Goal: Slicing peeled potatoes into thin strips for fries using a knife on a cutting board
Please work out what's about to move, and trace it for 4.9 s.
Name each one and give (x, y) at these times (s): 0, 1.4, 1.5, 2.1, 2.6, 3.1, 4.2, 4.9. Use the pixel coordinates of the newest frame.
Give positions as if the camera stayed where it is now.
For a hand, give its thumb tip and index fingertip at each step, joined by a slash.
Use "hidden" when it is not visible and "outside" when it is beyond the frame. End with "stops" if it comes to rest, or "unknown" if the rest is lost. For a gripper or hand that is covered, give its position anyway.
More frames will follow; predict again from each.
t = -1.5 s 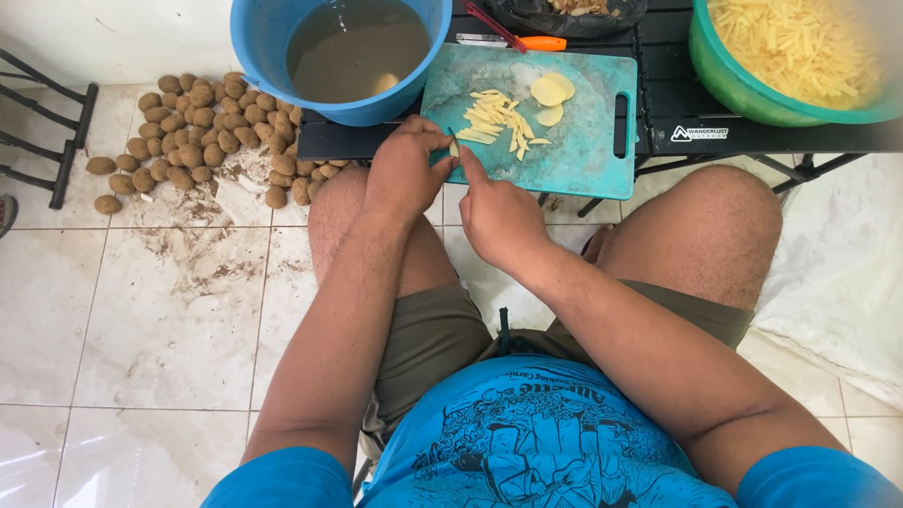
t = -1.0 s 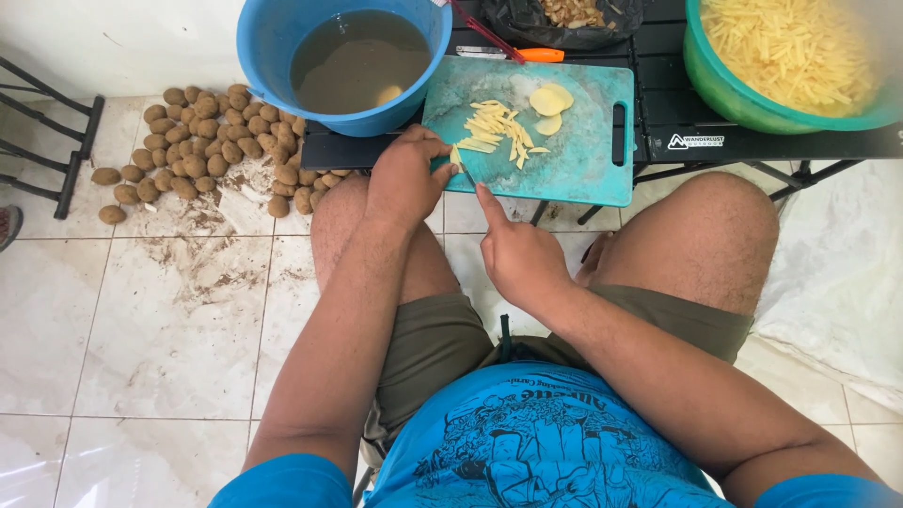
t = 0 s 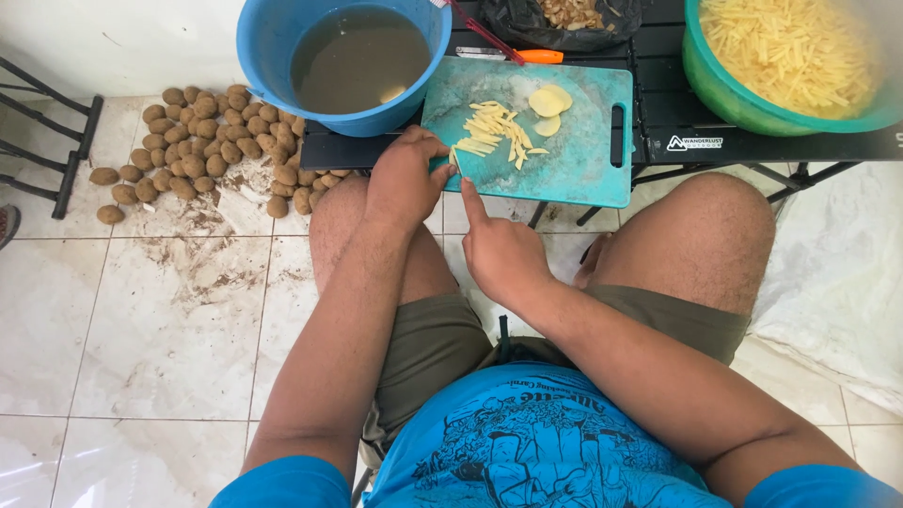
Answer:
small knife with orange handle: (461, 174) (476, 169) (471, 168) (457, 164) (461, 177) (543, 158) (623, 129) (469, 167)
small oval potato slice: (547, 127) (547, 127) (547, 127) (547, 127) (547, 127) (547, 127) hidden (439, 159)
left hand: (445, 170)/(444, 153) (446, 169)/(444, 156) (446, 170)/(443, 159) (443, 171)/(444, 165) (440, 166)/(443, 162) (456, 159)/(458, 158) (534, 98)/(535, 92) (431, 179)/(428, 157)
right hand: (478, 232)/(470, 181) (498, 223)/(491, 176) (493, 225)/(485, 176) (471, 219)/(466, 172) (481, 235)/(473, 185) (572, 190)/(537, 141) (630, 160)/(622, 112) (494, 219)/(480, 174)

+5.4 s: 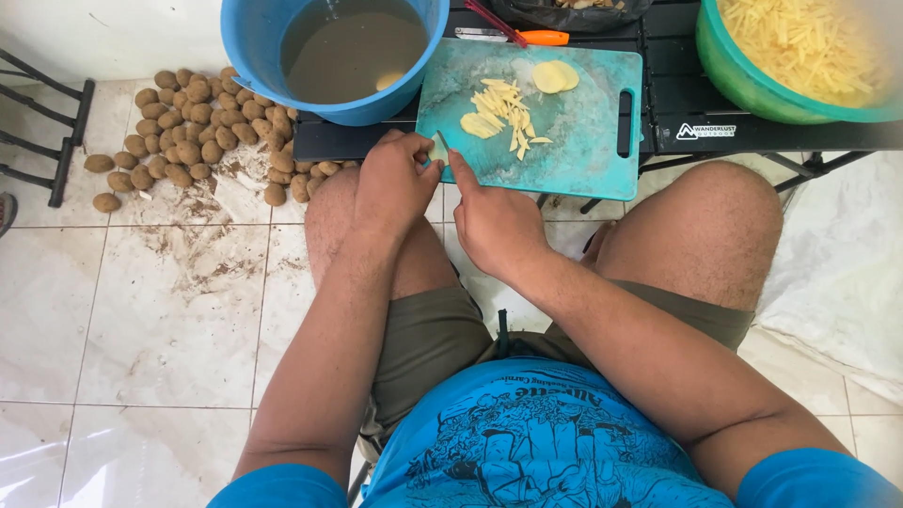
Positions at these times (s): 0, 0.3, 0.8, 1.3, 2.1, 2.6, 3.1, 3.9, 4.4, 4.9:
small knife with orange handle: (447, 148) (444, 145) (477, 163) (441, 143) (453, 182) (468, 138) (439, 150) (450, 170) (442, 163) (430, 149)
right hand: (469, 202)/(457, 156) (464, 199)/(454, 155) (498, 220)/(489, 173) (459, 196)/(450, 152) (475, 240)/(464, 191) (490, 192)/(481, 148) (459, 203)/(451, 158) (475, 226)/(464, 175) (465, 215)/(455, 169) (450, 205)/(442, 160)

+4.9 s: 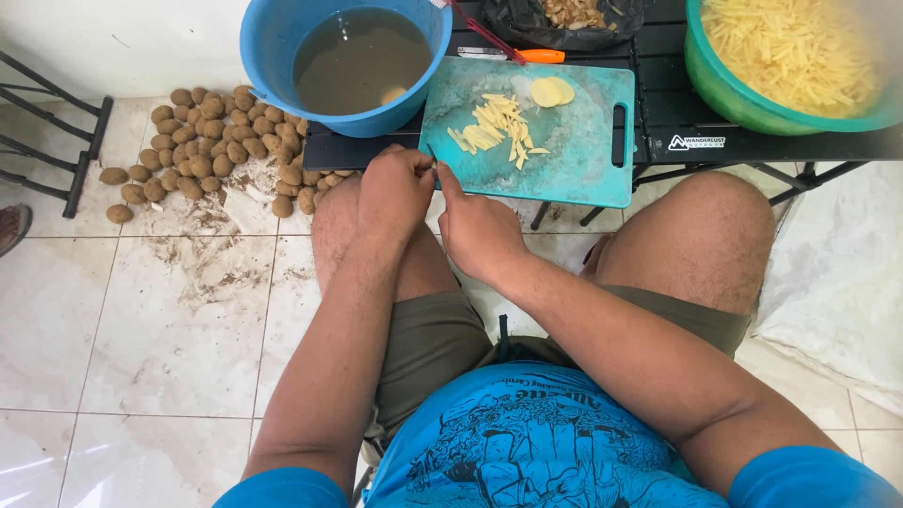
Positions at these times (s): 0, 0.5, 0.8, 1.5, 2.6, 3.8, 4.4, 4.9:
small knife with orange handle: (435, 159) (472, 163) (521, 154) (623, 123) (503, 175) (487, 154) (468, 149) (492, 151)
round potato slice: (546, 92) (546, 92) (546, 92) (572, 94) (446, 154) (453, 153) stops
left hand: (428, 178)/(429, 167) (430, 178)/(431, 168) (448, 166)/(450, 155) (552, 115)/(555, 89) (460, 170)/(450, 139) stops
right hand: (453, 212)/(446, 170) (495, 210)/(484, 170) (547, 180)/(517, 136) (633, 155)/(622, 106) (519, 200)/(499, 158) (509, 204)/(496, 159) (479, 205)/(475, 157) (507, 205)/(503, 157)

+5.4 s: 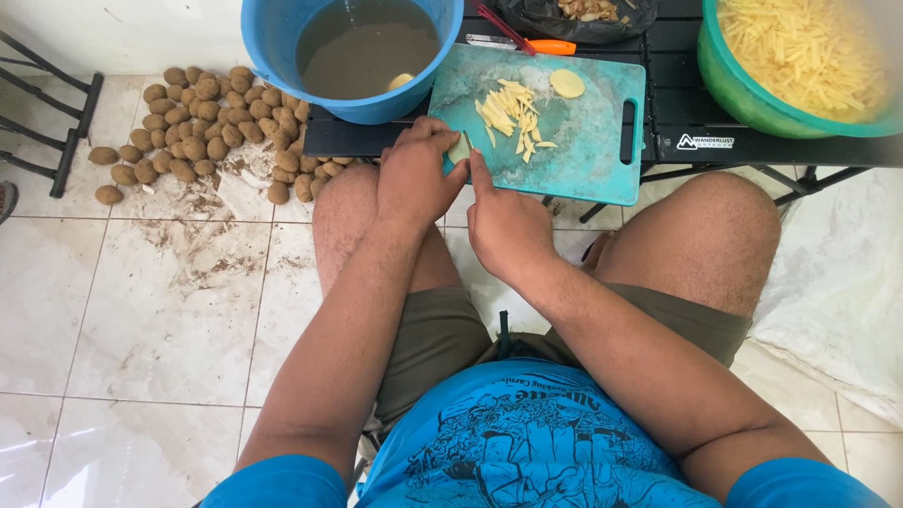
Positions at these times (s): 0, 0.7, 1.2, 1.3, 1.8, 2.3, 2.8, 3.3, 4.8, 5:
small knife with orange handle: (471, 150) (479, 173) (472, 155) (468, 149) (473, 170) (484, 153) (459, 140) (474, 181) (472, 178) (488, 157)
right hand: (482, 204)/(479, 155) (495, 230)/(489, 177) (485, 206)/(481, 159) (480, 203)/(480, 155) (487, 231)/(482, 178) (500, 206)/(497, 161) (468, 191)/(468, 145) (490, 241)/(485, 188) (492, 234)/(488, 182) (503, 210)/(500, 163)

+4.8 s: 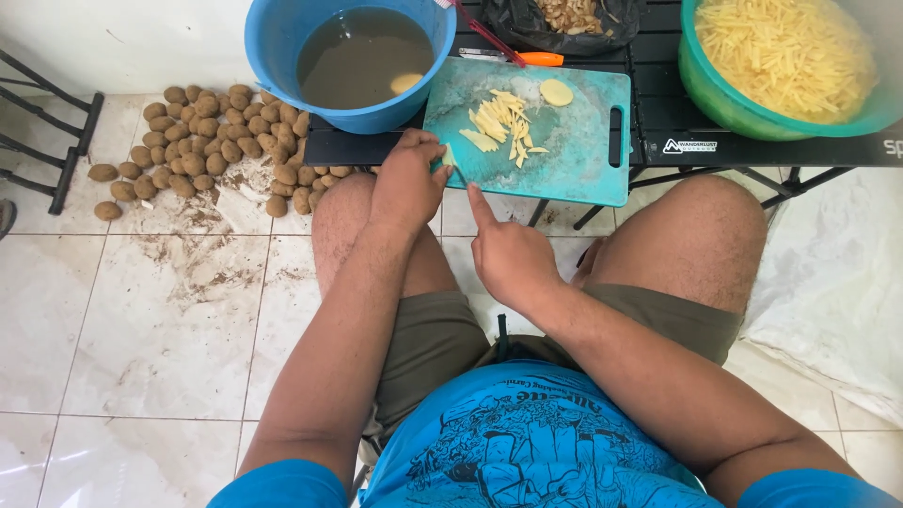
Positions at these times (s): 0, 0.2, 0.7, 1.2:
small knife with orange handle: (466, 182) (480, 162) (448, 157) (456, 179)
right hand: (486, 235)/(480, 186) (495, 212)/(492, 167) (458, 210)/(456, 165) (474, 240)/(468, 186)

